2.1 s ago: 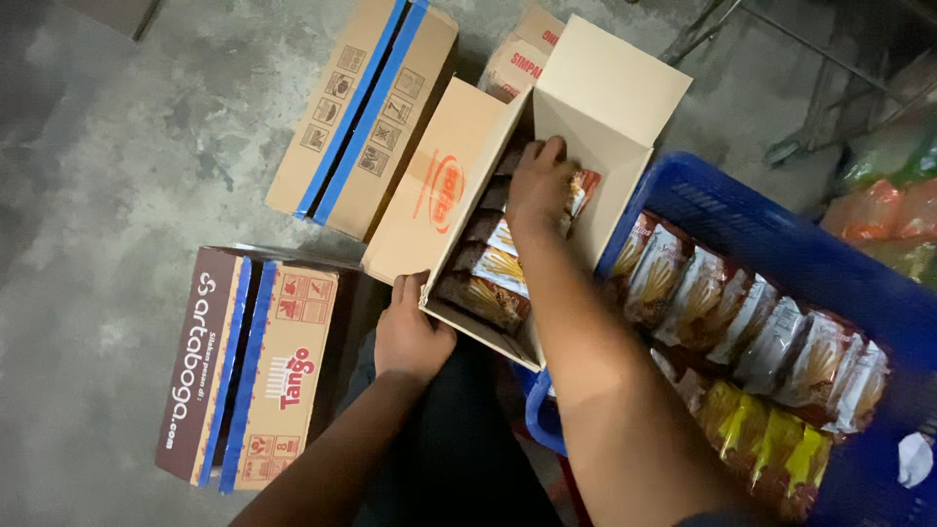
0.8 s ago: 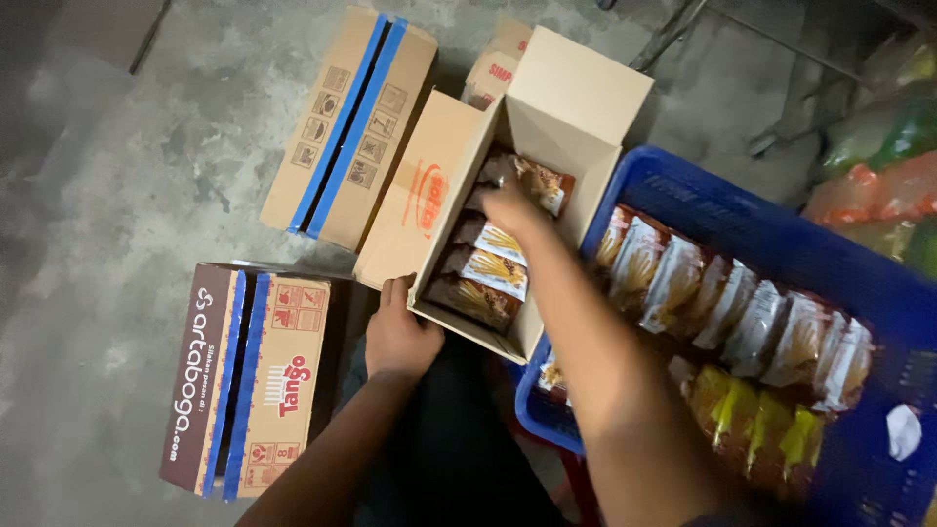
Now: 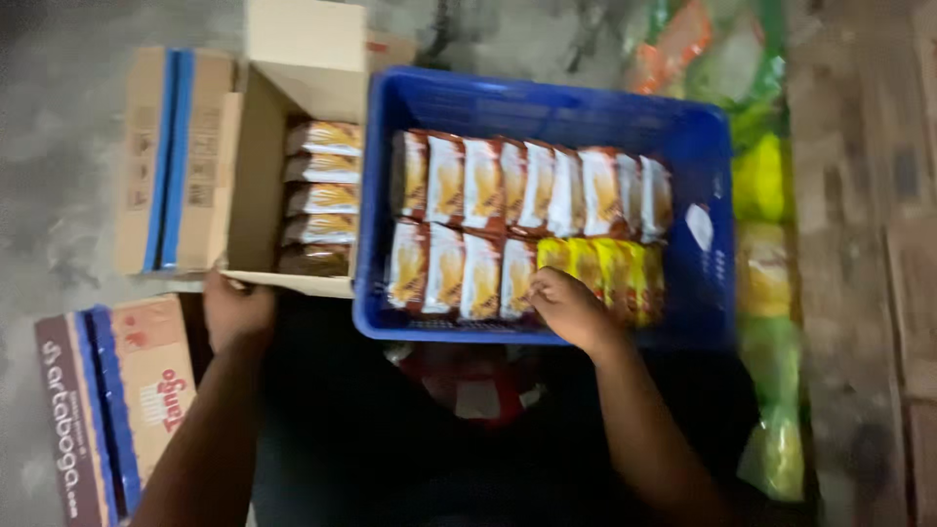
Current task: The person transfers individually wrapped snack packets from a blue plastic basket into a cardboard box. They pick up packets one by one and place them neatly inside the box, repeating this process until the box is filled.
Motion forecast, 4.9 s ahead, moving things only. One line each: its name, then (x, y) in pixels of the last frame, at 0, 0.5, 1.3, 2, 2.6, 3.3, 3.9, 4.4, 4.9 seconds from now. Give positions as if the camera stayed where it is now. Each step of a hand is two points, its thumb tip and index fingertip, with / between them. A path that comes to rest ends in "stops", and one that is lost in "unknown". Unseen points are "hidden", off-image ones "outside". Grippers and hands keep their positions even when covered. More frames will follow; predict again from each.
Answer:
brown and white snack packet: (517, 278) (521, 280) (555, 267) (348, 215) (324, 258) stops
right hand: (529, 301)/(529, 291) (530, 287)/(538, 279) (567, 263)/(558, 263) (364, 233)/(369, 203) (332, 265)/(326, 257) (328, 273)/(313, 257) (338, 269)/(316, 252) (334, 229)/(311, 212) (529, 283)/(522, 277)

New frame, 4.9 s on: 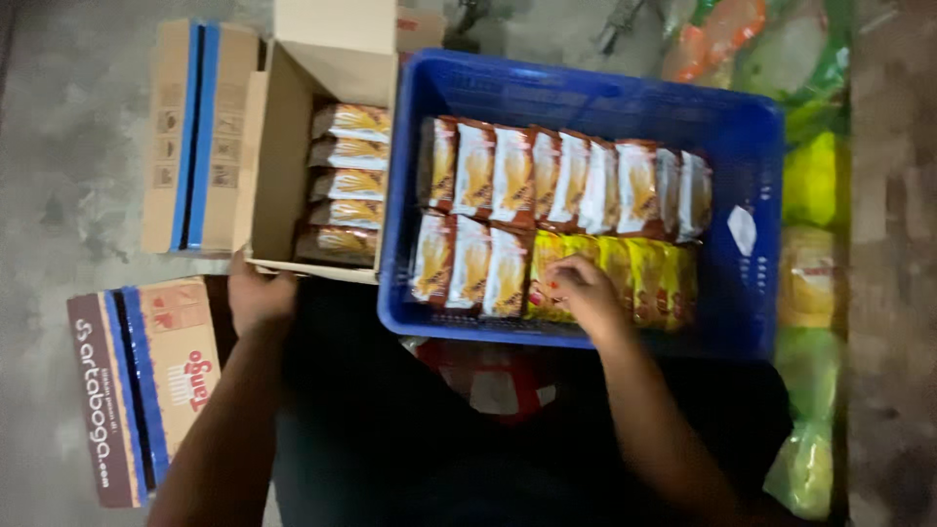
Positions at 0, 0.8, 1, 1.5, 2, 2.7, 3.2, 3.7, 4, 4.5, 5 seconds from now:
brown and white snack packet: (507, 272) (509, 274) (535, 275) (553, 275) (442, 224) (353, 211) (350, 218) (359, 219) (338, 214) stops
left hand: (294, 274)/(268, 239) (293, 272)/(284, 240) (290, 274)/(279, 249) (287, 276)/(274, 255) (290, 265)/(272, 258) (276, 271)/(264, 257) (279, 264)/(269, 259) (283, 264)/(268, 260) (285, 263)/(271, 260) (293, 268)/(265, 253) (287, 277)/(266, 244)
right hand: (556, 280)/(548, 272) (523, 296)/(531, 303) (536, 298)/(551, 302) (557, 282)/(561, 273) (450, 246)/(448, 204) (358, 200)/(362, 202) (348, 241)/(331, 219) (346, 242)/(333, 226) (342, 236)/(328, 223) (516, 286)/(495, 275) (540, 284)/(530, 271)

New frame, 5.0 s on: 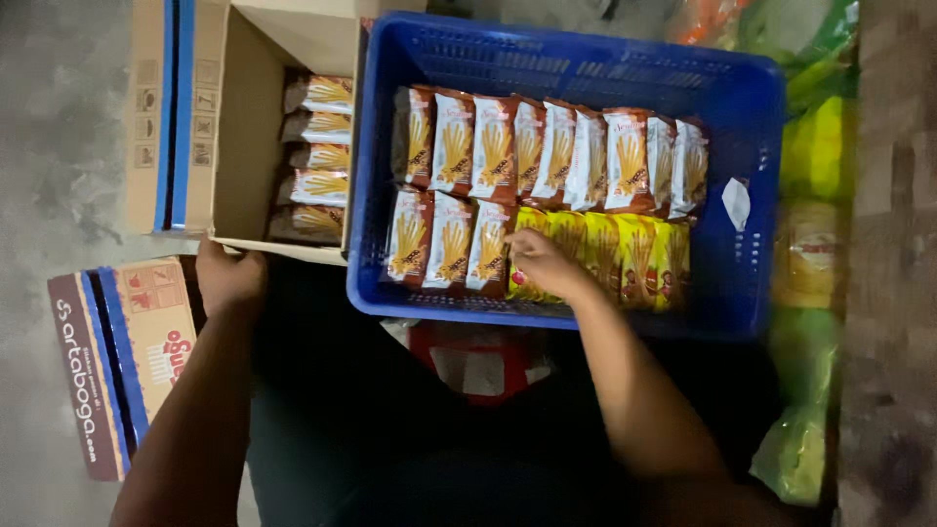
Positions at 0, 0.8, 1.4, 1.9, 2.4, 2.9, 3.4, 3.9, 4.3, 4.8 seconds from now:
brown and white snack packet: (490, 247) (486, 250) (522, 276) (364, 188) (308, 149) (330, 152) (340, 153) (347, 158) (324, 156) (324, 156)
right hand: (513, 261)/(505, 248) (483, 270)/(485, 245) (526, 266)/(538, 239) (367, 210)/(363, 171) (318, 146)/(305, 143) (315, 185)/(295, 137) (300, 184)/(302, 154) (329, 198)/(323, 159) (299, 180)/(299, 160) (493, 248)/(483, 244)

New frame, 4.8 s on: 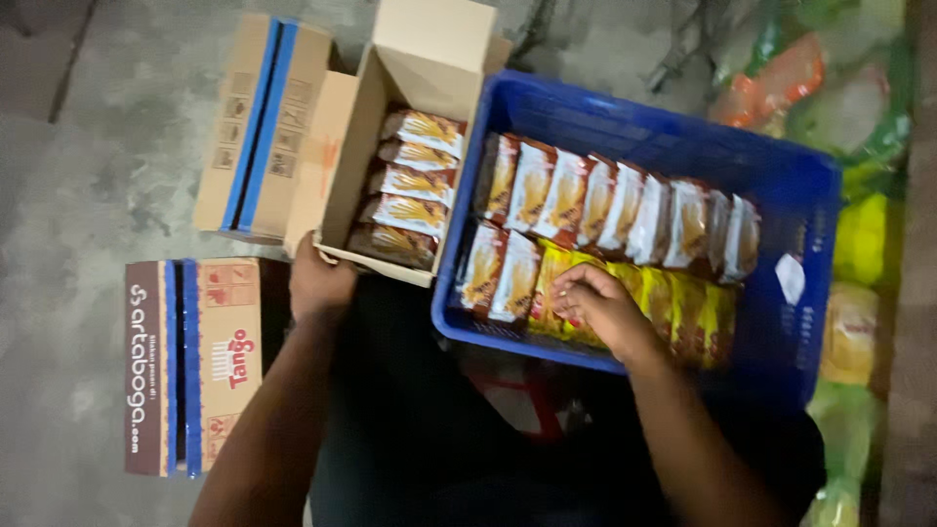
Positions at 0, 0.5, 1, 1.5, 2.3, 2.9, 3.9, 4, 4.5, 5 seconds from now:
brown and white snack packet: (515, 277) (516, 281) (538, 275) (534, 312) (401, 122) (441, 165) (422, 159) (411, 154) stops
right hand: (569, 292)/(558, 287) (539, 322)/(521, 305) (552, 288)/(556, 285) (562, 330)/(549, 302) (405, 145)/(405, 109) (410, 181)/(402, 134) (385, 156)/(381, 130) (408, 155)/(394, 136) (541, 308)/(528, 294) (516, 334)/(494, 300)

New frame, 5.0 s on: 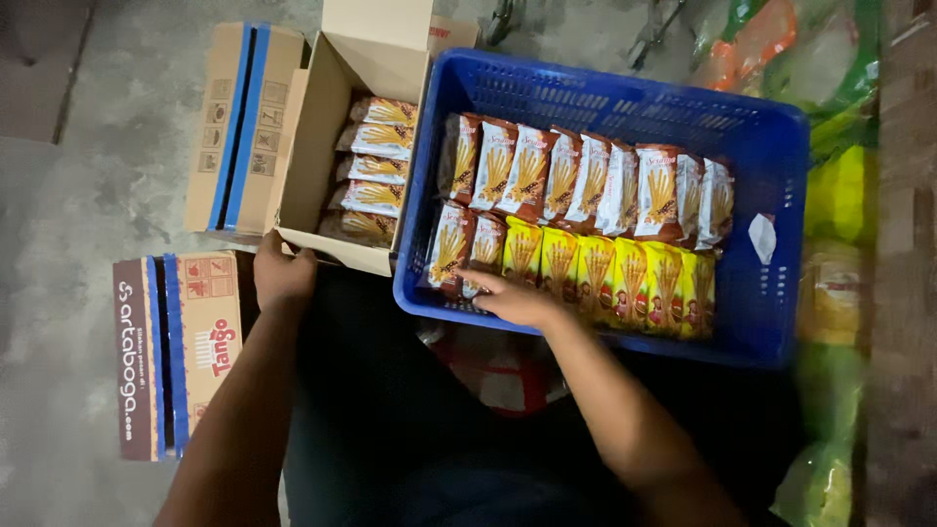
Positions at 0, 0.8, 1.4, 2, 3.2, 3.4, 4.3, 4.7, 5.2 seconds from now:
brown and white snack packet: (449, 246) (502, 258) (508, 257) (351, 125) (400, 113) (401, 115) (384, 108) stops
left hand: (304, 257)/(292, 242) (305, 255)/(296, 244) (307, 251)/(289, 234) (301, 244)/(291, 232) (305, 244)/(296, 230) (304, 243)/(294, 230) (312, 242)/(292, 226) (308, 245)/(289, 222) (305, 245)/(284, 211)
right hand: (478, 307)/(457, 276) (514, 267)/(526, 261) (523, 288)/(515, 256) (374, 159)/(358, 115) (385, 164)/(368, 119) (386, 166)/(380, 115) (506, 242)/(487, 230) (513, 282)/(499, 273) (501, 300)/(485, 282)

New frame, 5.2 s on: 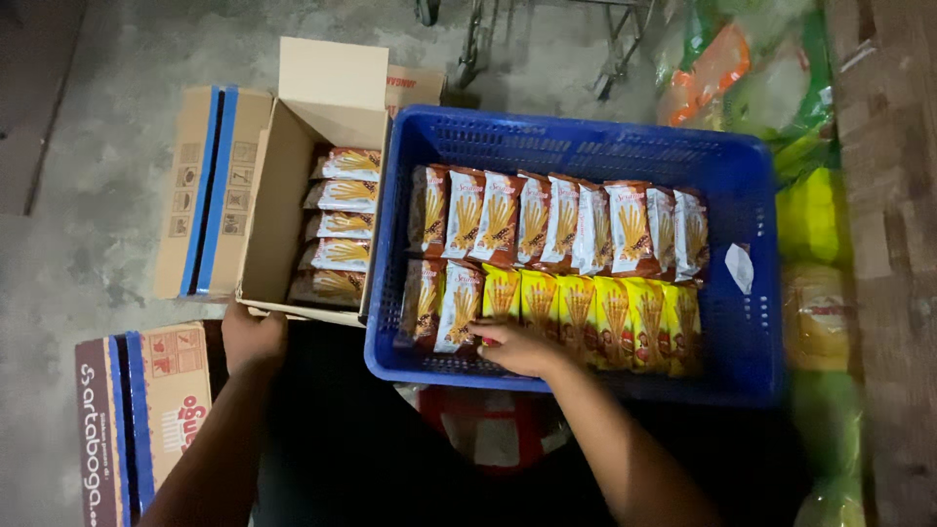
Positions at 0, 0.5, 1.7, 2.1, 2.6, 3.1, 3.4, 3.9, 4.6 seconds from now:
brown and white snack packet: (458, 307) (508, 310) (307, 239) (313, 276) (333, 265) (342, 285) (333, 287) stops
left hand: (275, 313)/(252, 279) (281, 312)/(252, 281) (273, 315)/(261, 306) (267, 313)/(259, 302) (265, 310)/(258, 299) (269, 316)/(261, 301) (268, 313)/(257, 302) (276, 320)/(246, 295) (271, 328)/(261, 310)
right hand: (483, 357)/(466, 336) (522, 326)/(528, 311) (331, 274)/(308, 243) (316, 284)/(309, 273) (341, 297)/(319, 296) (363, 298)/(331, 298) (315, 262)/(268, 258) (443, 308)/(424, 286) (433, 362)/(419, 330)

